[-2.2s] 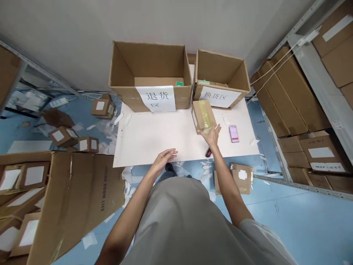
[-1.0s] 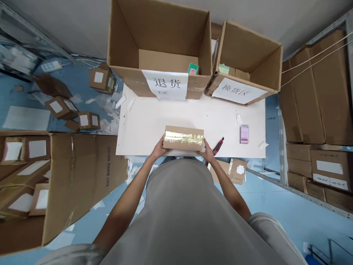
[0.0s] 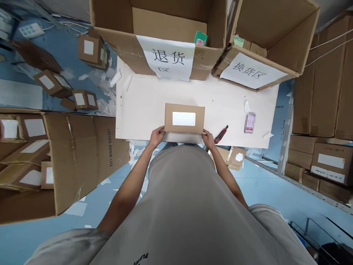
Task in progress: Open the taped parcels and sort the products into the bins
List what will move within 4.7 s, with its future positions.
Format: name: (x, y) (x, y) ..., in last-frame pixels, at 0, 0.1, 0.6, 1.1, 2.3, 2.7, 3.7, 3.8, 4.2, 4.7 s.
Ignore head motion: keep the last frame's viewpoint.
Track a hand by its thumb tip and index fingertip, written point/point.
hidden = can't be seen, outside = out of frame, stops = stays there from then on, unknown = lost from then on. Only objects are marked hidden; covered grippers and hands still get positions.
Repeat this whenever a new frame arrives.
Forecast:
small taped cardboard parcel: (184, 119) (184, 118) (187, 121) (187, 122) (188, 118) (188, 122) (201, 121) (197, 119) (184, 119) (168, 116)
left hand: (167, 131)/(168, 126) (168, 132)/(168, 126) (168, 119)/(168, 120) unknown
right hand: (200, 132)/(199, 130) (199, 133)/(198, 130) (206, 121)/(205, 123) (202, 133)/(201, 129) (204, 131)/(203, 129) (205, 119)/(205, 126) (222, 127)/(219, 128) (217, 125)/(216, 127) (203, 122)/(203, 124) (158, 122)/(157, 122)

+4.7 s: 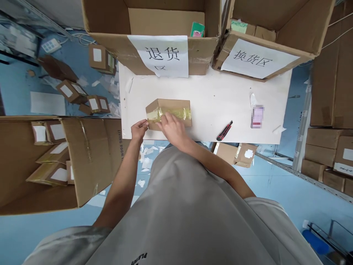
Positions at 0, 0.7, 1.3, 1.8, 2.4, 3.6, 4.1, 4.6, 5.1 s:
small taped cardboard parcel: (168, 114) (189, 127) (189, 118) (187, 117) (188, 116) (183, 118) stops
red and black utility knife: (224, 131) (224, 131) (224, 131) (224, 131) (221, 123) (161, 124) (158, 122) (160, 123) (206, 118)
left hand: (151, 121)/(148, 121) (175, 140)/(169, 136) (173, 122)/(171, 120) (171, 120)/(167, 118) (170, 120)/(168, 116) (170, 125)/(170, 119) (170, 125)/(170, 118) (170, 123)/(169, 117) (167, 124)/(166, 117)
right hand: (156, 121)/(156, 121) (205, 136)/(209, 140) (206, 120)/(208, 124) (211, 121)/(211, 125) (217, 120)/(219, 123) (175, 125)/(175, 118) (174, 124)/(174, 118) (174, 123)/(176, 119) (210, 119)/(210, 116)

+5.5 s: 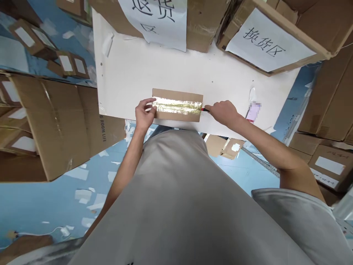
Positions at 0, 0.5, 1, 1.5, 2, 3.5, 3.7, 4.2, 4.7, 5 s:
small taped cardboard parcel: (177, 105) (176, 106) (175, 108) (160, 103) (156, 101) (174, 102) (175, 101) stops
red and black utility knife: (206, 110) (208, 111) (206, 113) (192, 115) (183, 103) (155, 112) (155, 110) (155, 116) (157, 118) (159, 125)
left hand: (155, 107)/(155, 100) (162, 103)/(153, 100) (159, 102)/(152, 100) (141, 97)/(135, 94) (135, 94)/(132, 93) (162, 92)/(160, 88) (161, 92)/(160, 88) (160, 92)/(160, 89) stops
right hand: (207, 111)/(207, 110) (211, 113)/(208, 111) (209, 115)/(208, 114) (193, 114)/(191, 113) (181, 102)/(181, 100) (157, 115)/(163, 103) (156, 113)/(162, 102) (157, 120)/(160, 112) (164, 129)/(164, 119) (167, 132)/(168, 121)

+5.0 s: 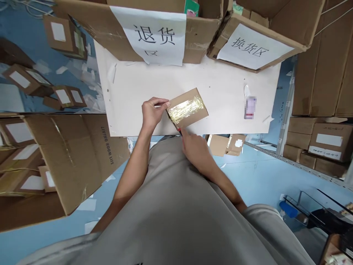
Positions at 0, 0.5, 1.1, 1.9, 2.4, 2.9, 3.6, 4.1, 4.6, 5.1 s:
small taped cardboard parcel: (186, 108) (190, 110) (188, 107) (189, 108) (184, 107) (164, 109) (188, 114) stops
red and black utility knife: (179, 130) (212, 114) (208, 113) (208, 121) (210, 131) (195, 111) (218, 106) (183, 117) (178, 115) (181, 115)
left hand: (169, 103)/(169, 101) (189, 104)/(183, 93) (198, 106)/(197, 97) (200, 103)/(199, 99) (192, 105)/(194, 98) (142, 107)/(145, 102) (178, 115)/(171, 105) (174, 117)/(173, 107) (174, 116)/(173, 106) (174, 114)/(171, 105)
right hand: (186, 136)/(183, 126) (211, 115)/(208, 112) (207, 115)/(205, 110) (209, 126)/(209, 122) (206, 133)/(205, 132) (192, 102)/(191, 108) (215, 107)/(213, 104) (182, 119)/(178, 113) (181, 117)/(177, 112) (187, 115)/(185, 114)

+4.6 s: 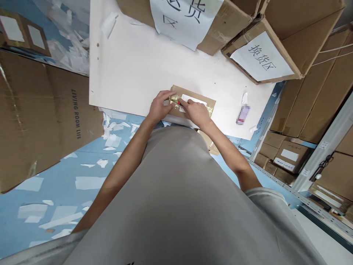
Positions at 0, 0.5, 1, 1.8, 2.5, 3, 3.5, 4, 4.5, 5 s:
small taped cardboard parcel: (191, 104) (192, 103) (192, 103) (190, 104) (190, 105) (179, 103) (196, 104) (199, 103) stops
red and black utility knife: (181, 103) (185, 103) (193, 106) (207, 110) (212, 115) (204, 111) (212, 103) (202, 115) (188, 110) (184, 111)
left hand: (176, 103)/(176, 92) (176, 101)/(175, 91) (176, 102)/(175, 91) (174, 101)/(173, 90) (176, 100)/(173, 90) (156, 93)/(149, 84) (180, 98)/(179, 93) (191, 90)/(187, 88) (190, 93)/(187, 91) (188, 93)/(187, 91)
right hand: (184, 106)/(180, 100) (191, 105)/(188, 104) unknown

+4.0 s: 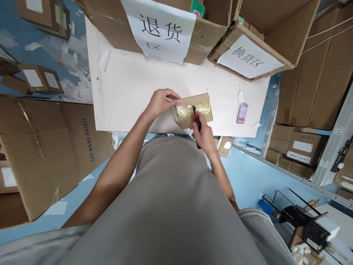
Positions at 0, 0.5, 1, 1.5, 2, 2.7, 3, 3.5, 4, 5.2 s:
small taped cardboard parcel: (193, 111) (193, 111) (193, 111) (195, 114) (193, 113) (193, 116) (195, 114) (194, 113) (195, 113) (178, 114)
red and black utility knife: (197, 122) (183, 120) (179, 121) (182, 129) (184, 130) (213, 119) (215, 123) (212, 121) (211, 121) (219, 114)
left hand: (183, 101)/(179, 99) (182, 104)/(180, 102) (180, 104)/(179, 102) (179, 106)/(180, 105) (179, 104)/(177, 103) (186, 117)/(178, 98) (195, 112)/(186, 95) (194, 113)/(185, 96) (194, 113)/(186, 97) (170, 112)/(153, 94)
right hand: (195, 121)/(196, 110) (182, 123)/(181, 111) (182, 129)/(182, 116) (189, 136)/(185, 126) (192, 143)/(185, 130) (211, 120)/(208, 117) (213, 124)/(213, 116) (209, 122)/(210, 112) (209, 121)/(211, 112) (216, 117)/(221, 113)

